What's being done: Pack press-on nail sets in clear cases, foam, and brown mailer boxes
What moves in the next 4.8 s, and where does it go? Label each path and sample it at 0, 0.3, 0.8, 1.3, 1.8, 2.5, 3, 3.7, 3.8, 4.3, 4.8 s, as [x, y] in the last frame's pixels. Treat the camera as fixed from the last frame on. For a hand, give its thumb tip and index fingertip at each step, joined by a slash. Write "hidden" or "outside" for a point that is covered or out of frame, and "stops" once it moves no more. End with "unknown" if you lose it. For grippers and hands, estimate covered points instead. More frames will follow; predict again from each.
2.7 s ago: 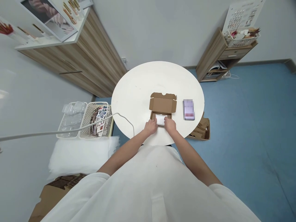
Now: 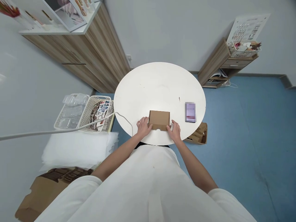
brown cardboard mailer box: [159, 120] [159, 120] [151, 122] [149, 116] [149, 116] [148, 117] [147, 121] [151, 126] [150, 128] [157, 126] [161, 125]
left hand: [151, 125]/[149, 118] [150, 132]/[150, 121] [141, 125]/[143, 119] [141, 114]/[141, 110] [140, 114]/[141, 108] [138, 113]/[139, 113] [138, 120]/[139, 115] [146, 132]/[140, 123] [146, 131]/[140, 122] [155, 132]/[147, 123] [154, 128]/[146, 123]
right hand: [168, 127]/[171, 121] [163, 135]/[167, 125] [161, 126]/[162, 120] [160, 112]/[160, 118] [160, 112]/[159, 118] [159, 116]/[158, 116] [157, 123]/[159, 118] [157, 133]/[165, 127] [157, 133]/[164, 127] [165, 132]/[168, 125] [172, 130]/[175, 123]

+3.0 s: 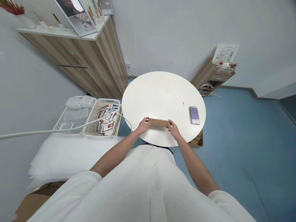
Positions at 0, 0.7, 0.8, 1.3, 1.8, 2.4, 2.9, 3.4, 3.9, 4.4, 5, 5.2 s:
brown cardboard mailer box: [159, 123] [161, 128] [161, 130] [167, 128] [170, 127] [158, 120] [137, 110] [157, 109] [207, 135] [225, 140] [211, 148] [210, 154]
left hand: [150, 122]/[150, 118] [157, 134]/[150, 126] [158, 133]/[150, 125] [165, 134]/[157, 126] [164, 130]/[156, 126] [150, 122]/[147, 120] [132, 114]/[128, 113] [151, 115]/[146, 111] [199, 138]/[195, 132] [222, 144]/[215, 136] [207, 148]/[202, 144] [204, 145]/[199, 141]
right hand: [169, 125]/[168, 120] [168, 134]/[173, 129] [168, 134]/[173, 129] [176, 133]/[177, 127] [182, 131]/[182, 125] [167, 122]/[167, 118] [145, 113]/[147, 111] [164, 115]/[167, 114] [214, 144]/[215, 145] [229, 149]/[230, 149] [214, 151]/[216, 149] [211, 147]/[211, 145]

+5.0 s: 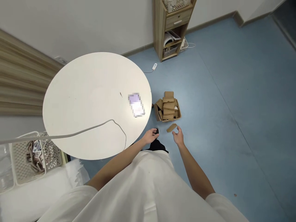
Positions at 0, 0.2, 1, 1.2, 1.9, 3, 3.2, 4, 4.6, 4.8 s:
left hand: [159, 135]/[157, 131] [152, 137]/[150, 131] [74, 186]/[77, 179] [67, 195]/[70, 189] [34, 196]/[38, 191] outside outside [35, 176]/[38, 170] [27, 174]/[36, 170] [18, 177]/[29, 174]
right hand: [173, 131]/[178, 126] [167, 131]/[170, 125] [80, 175]/[85, 168] [73, 183]/[76, 176] [37, 174]/[45, 169] [2, 186]/[9, 180] [10, 180]/[12, 176] [37, 169]/[40, 168] [35, 163]/[26, 169] [28, 166]/[18, 171]

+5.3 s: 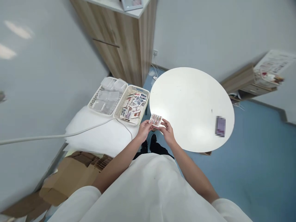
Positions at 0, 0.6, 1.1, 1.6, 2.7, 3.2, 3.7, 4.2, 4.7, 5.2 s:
press-on nail set card: [155, 120] [186, 127] [189, 130] [186, 124] [165, 120] [161, 113] [158, 109] stops
left hand: [154, 122]/[153, 124] [182, 123]/[180, 121] [188, 127]/[186, 126] [182, 124]/[178, 124] [162, 130]/[165, 124] [159, 123]/[159, 116] [157, 120]/[156, 112] [157, 124]/[154, 116] [157, 136]/[153, 130] [141, 141]/[137, 135]
right hand: [161, 127]/[162, 119] [189, 131]/[186, 127] [192, 130]/[191, 127] [189, 129]/[187, 125] [166, 131]/[167, 123] [160, 126]/[161, 118] [158, 122]/[159, 114] [160, 127]/[161, 116] [164, 136]/[162, 125] [142, 140]/[139, 131]

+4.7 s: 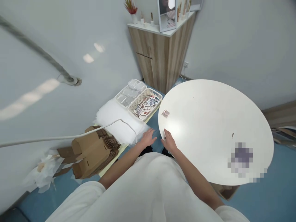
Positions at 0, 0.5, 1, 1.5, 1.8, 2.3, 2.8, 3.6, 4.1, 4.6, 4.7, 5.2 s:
clear hinged plastic case: hidden hidden hidden hidden [138, 86] [135, 89] [131, 91] [164, 136] [191, 141] [201, 144] [200, 144] [195, 138]
left hand: [156, 137]/[155, 130] [139, 135]/[139, 129] [129, 129]/[131, 124] [127, 98]/[129, 99] [129, 87]/[131, 90] [128, 84]/[131, 85] [125, 92]/[129, 93] [159, 141]/[161, 138] [185, 144]/[183, 140] [199, 142]/[197, 141] [198, 142]/[197, 140] [192, 137]/[191, 135]
right hand: [163, 139]/[164, 129] [141, 135]/[141, 126] [136, 122]/[137, 117] [137, 94]/[138, 92] [138, 85]/[139, 83] [133, 87]/[135, 84] [134, 92]/[135, 91] [170, 141]/[172, 138] [197, 148]/[198, 144] [210, 147]/[209, 143] [209, 146]/[208, 143] [203, 144]/[205, 141]

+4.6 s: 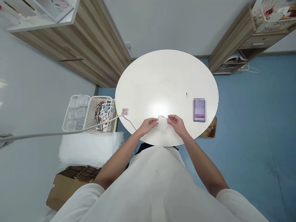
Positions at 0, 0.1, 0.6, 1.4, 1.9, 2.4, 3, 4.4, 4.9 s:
clear hinged plastic case: [162, 122] [162, 122] [156, 119] [154, 119] [155, 122] [155, 123] [154, 123] [159, 126] [158, 125]
left hand: [158, 122]/[159, 120] [158, 122]/[158, 120] [151, 121]/[152, 119] [149, 121]/[152, 114] [150, 132]/[151, 113] [150, 131]/[153, 115] [150, 132]/[152, 117] [154, 132]/[154, 124] [156, 134]/[153, 125]
right hand: [168, 121]/[168, 117] [167, 120]/[168, 117] [162, 122]/[165, 117] [154, 131]/[159, 117] [155, 132]/[159, 118] [155, 132]/[159, 118] [154, 133]/[159, 119] [160, 132]/[164, 127] [160, 134]/[165, 128]

